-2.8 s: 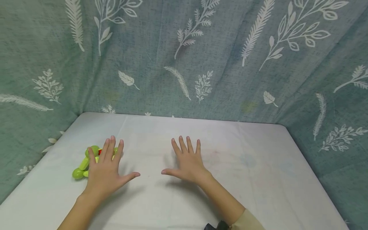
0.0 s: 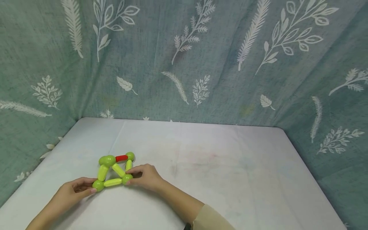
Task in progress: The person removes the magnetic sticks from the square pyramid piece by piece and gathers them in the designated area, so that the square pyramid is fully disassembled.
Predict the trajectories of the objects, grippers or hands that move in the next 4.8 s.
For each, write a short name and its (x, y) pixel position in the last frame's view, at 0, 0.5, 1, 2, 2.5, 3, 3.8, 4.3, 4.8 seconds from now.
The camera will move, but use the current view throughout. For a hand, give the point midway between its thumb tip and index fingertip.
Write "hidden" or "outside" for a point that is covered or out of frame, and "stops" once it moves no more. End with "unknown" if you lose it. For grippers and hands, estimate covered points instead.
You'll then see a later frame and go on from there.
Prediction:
green magnetic ball: (109, 161) (121, 162) (140, 158) (175, 163) (191, 174) (191, 174) (194, 169) (190, 171) (199, 158)
green magnetic ball: (98, 185) (110, 186) (129, 181) (163, 186) (178, 200) (179, 199) (176, 198) (167, 187) (159, 178)
green magnetic ball: (128, 180) (139, 181) (156, 177) (189, 184) (205, 196) (206, 196) (203, 194) (190, 197) (180, 194)
green magnetic ball: (130, 157) (140, 157) (156, 154) (187, 160) (200, 169) hidden hidden hidden (195, 172)
green magnetic ball: (102, 161) (114, 162) (131, 158) (164, 161) (175, 172) (176, 170) (175, 169) (175, 163) (175, 158)
red magnetic stick: (121, 158) (133, 159) (150, 156) (183, 161) (197, 170) hidden hidden hidden (186, 168)
lime green magnetic stick: (118, 170) (130, 171) (148, 168) (183, 173) (198, 185) (200, 188) (199, 182) (190, 183) (186, 183)
lime green magnetic stick: (103, 173) (115, 174) (134, 170) (169, 174) (184, 187) (184, 184) (182, 182) (178, 175) (172, 173)
lime green magnetic stick: hidden hidden hidden (169, 162) (182, 173) (182, 172) (183, 170) (178, 166) (176, 163)
lime green magnetic stick: (113, 182) (125, 184) (142, 179) (176, 184) (191, 197) (192, 195) (189, 192) (179, 187) (174, 188)
lime green magnetic stick: (129, 165) (140, 166) (156, 164) (188, 169) (202, 178) hidden hidden hidden (192, 182)
lime green magnetic stick: hidden (112, 173) (130, 168) (163, 172) (176, 184) (176, 186) (175, 187) (172, 170) (168, 168)
left hand: (91, 184) (103, 186) (122, 181) (156, 186) (170, 194) (183, 185) (181, 182) (183, 187) (178, 185)
right hand: (119, 178) (131, 180) (148, 176) (182, 181) (195, 182) (181, 175) (186, 169) (182, 171) (189, 160)

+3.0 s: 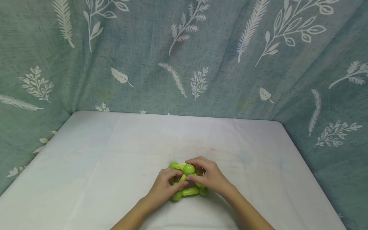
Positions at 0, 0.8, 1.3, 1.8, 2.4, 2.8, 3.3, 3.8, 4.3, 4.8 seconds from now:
green magnetic ball: (189, 169) (192, 164) (188, 167) (198, 154) (211, 151) (217, 139) (214, 133) stops
green magnetic ball: (177, 195) (174, 195) (165, 184) (156, 174) (158, 174) (157, 175) (160, 178) (164, 178) (166, 181) (167, 183)
green magnetic ball: (204, 191) (201, 189) (188, 192) (178, 189) (178, 189) (179, 189) (184, 190) (188, 189) (191, 188) (194, 188)
green magnetic ball: (174, 165) (173, 165) (173, 158) (173, 154) (173, 153) (173, 154) (173, 156) stops
red magnetic stick: hidden hidden hidden (185, 166) (184, 164) (184, 164) (187, 164) (189, 164) (190, 164) (194, 158)
lime green magnetic stick: (198, 183) (197, 178) (189, 179) (184, 179) (179, 177) (180, 177) (184, 178) (188, 177) (191, 176) (194, 176)
lime green magnetic stick: (182, 180) (181, 179) (176, 172) (170, 170) (168, 169) (168, 169) (167, 168) (170, 169) (172, 171) (174, 173)
lime green magnetic stick: (180, 167) (181, 165) (176, 161) (173, 158) (173, 157) (173, 158) (175, 159) (177, 159) stops
lime green magnetic stick: (190, 191) (188, 189) (177, 184) (172, 185) (169, 182) (169, 182) (172, 184) (176, 184) (179, 184) (181, 186)
lime green magnetic stick: hidden hidden hidden (190, 177) (186, 176) (187, 176) (191, 176) (193, 175) (195, 180) (197, 175)
lime green magnetic stick: (174, 181) (173, 182) (170, 165) (165, 163) (166, 161) (166, 161) (168, 162) (170, 164) (171, 165) (171, 167)
left hand: (181, 180) (179, 177) (181, 182) (176, 180) (161, 169) (159, 172) (159, 173) (162, 175) (165, 178) (166, 182)
right hand: (179, 170) (183, 164) (180, 167) (187, 155) (202, 150) (209, 138) (208, 133) (211, 134) (184, 163) (186, 161)

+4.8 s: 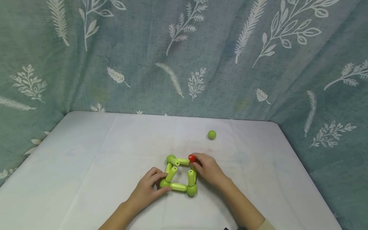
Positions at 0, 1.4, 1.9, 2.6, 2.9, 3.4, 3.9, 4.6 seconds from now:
green magnetic ball: (164, 185) (165, 184) (163, 183) (166, 186) (166, 184) (165, 180) (167, 183) (176, 189)
green magnetic ball: (192, 190) (192, 190) (190, 188) (194, 188) (194, 187) (192, 180) (194, 179) (196, 173)
green magnetic ball: hidden (195, 164) (193, 161) (192, 163) (194, 161) (190, 155) stops
green magnetic ball: (171, 159) (171, 159) (170, 158) (170, 160) (170, 159) (166, 155) (165, 158) (167, 166)
red magnetic stick: (192, 158) (215, 151) stops
lime green magnetic stick: (191, 178) (191, 178) (189, 176) (195, 161) (216, 147) (228, 151) stops
lime green magnetic stick: (178, 187) (178, 187) (176, 185) (180, 187) (180, 186) (178, 180) (181, 181) (186, 184)
lime green magnetic stick: (195, 176) (195, 174) (193, 175) (194, 176) (194, 173) (191, 166) stops
lime green magnetic stick: (168, 168) (168, 168) (167, 166) (168, 169) (169, 168) (166, 164) (167, 167) (171, 175)
left hand: (163, 184) (163, 184) (161, 180) (163, 185) (163, 184) (162, 178) (164, 182) (163, 167)
right hand: (183, 162) (207, 146) (184, 170) (187, 161) (207, 146) (219, 148) (215, 146) (174, 175)

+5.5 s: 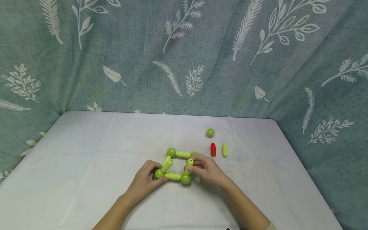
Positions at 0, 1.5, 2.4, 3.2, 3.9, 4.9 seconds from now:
green magnetic ball: (186, 179) (192, 177) (197, 175) (192, 175) hidden hidden
green magnetic ball: (194, 155) (193, 153) (194, 151) (193, 149) (184, 148) (188, 146)
green magnetic ball: (171, 153) (170, 155) (171, 158) (171, 158) (166, 161) (173, 161)
green magnetic ball: (159, 174) (165, 180) (172, 183) (175, 183) (176, 185) (181, 187)
lime green magnetic stick: (189, 167) (235, 150) stops
lime green magnetic stick: (167, 166) (173, 170) (178, 172) (179, 176) (179, 176) (185, 176)
lime green magnetic stick: hidden (192, 164) (196, 162) (196, 158) (189, 156) (192, 154)
lime green magnetic stick: (183, 155) (182, 154) (183, 154) (182, 153) (175, 154) (180, 153)
lime green magnetic stick: (167, 160) (168, 164) (172, 168) (174, 169) (170, 171) (175, 175)
lime green magnetic stick: (173, 176) (179, 178) (185, 179) hidden hidden hidden
left hand: (159, 174) (163, 178) (164, 182) (168, 178) (169, 182) (169, 176)
right hand: (180, 167) (227, 144) (192, 154) (171, 177) (173, 177) (177, 175)

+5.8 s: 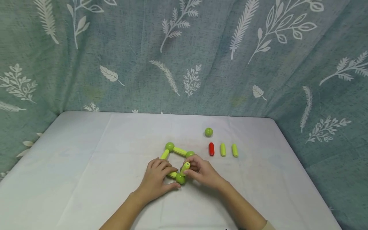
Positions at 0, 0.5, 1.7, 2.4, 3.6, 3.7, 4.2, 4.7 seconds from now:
green magnetic ball: (190, 155) (191, 155) (199, 158) (186, 147) (188, 150) stops
green magnetic ball: (170, 147) (171, 147) (177, 150) (163, 152) (165, 155) stops
green magnetic ball: (181, 179) (181, 179) (195, 182) (194, 168) (212, 147) (219, 140) (222, 132) (223, 132)
lime green magnetic stick: (185, 169) (185, 167) (244, 150) stops
lime green magnetic stick: (180, 151) (181, 152) (188, 154) (175, 149) (177, 153) stops
lime green magnetic stick: (165, 155) (166, 154) (174, 160) (165, 159) (168, 163) stops
lime green magnetic stick: (173, 174) (174, 176) (182, 177) (181, 171) (184, 176) stops
lime green magnetic stick: hidden hidden (197, 168) (189, 157) (191, 162) stops
right hand: (178, 168) (178, 167) (236, 145) (199, 151) (203, 146) (209, 139) (213, 130) (212, 131)

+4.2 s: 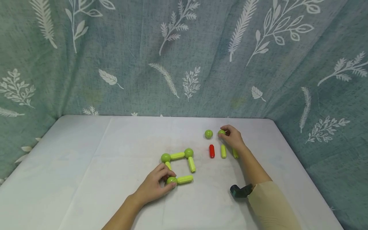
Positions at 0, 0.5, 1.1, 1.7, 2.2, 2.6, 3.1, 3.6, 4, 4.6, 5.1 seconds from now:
green magnetic ball: (189, 153) (189, 153) (189, 153) (173, 169) (170, 172) (169, 171) (168, 170) (168, 169) (173, 170) (175, 163) (173, 157)
green magnetic ball: (166, 158) (166, 157) (166, 160) (163, 195) (164, 201) (164, 200) (165, 199) (165, 199) (165, 199) (162, 185) (162, 181)
green magnetic ball: (172, 182) (173, 181) (173, 183) (192, 200) (194, 203) (194, 201) (194, 197) (194, 196) (195, 202) (187, 192) (187, 183)
lime green magnetic stick: (178, 156) (178, 156) (177, 156) (169, 182) (167, 187) (167, 186) (167, 184) (167, 184) (169, 184) (172, 170) (169, 164)
lime green magnetic stick: (168, 165) (169, 165) (169, 171) (178, 198) (179, 202) (179, 201) (180, 198) (180, 198) (180, 200) (173, 189) (174, 181)
lime green magnetic stick: (185, 180) (186, 179) (186, 180) (195, 189) (195, 188) (195, 187) (194, 182) (194, 182) (196, 192) (192, 186) (203, 160)
lime green magnetic stick: (191, 164) (192, 165) (192, 165) (184, 172) (185, 170) (204, 171) (213, 170) (215, 170) (215, 170) (215, 170) hidden
left hand: (169, 180) (170, 182) (156, 159) (164, 166) (166, 170) (165, 169) (163, 168) (164, 167) (165, 167) (171, 188) (170, 181)
right hand: (213, 131) (212, 133) (182, 161) (172, 171) (174, 169) (193, 165) (202, 169) (203, 166) (187, 194) (183, 188) (193, 159)

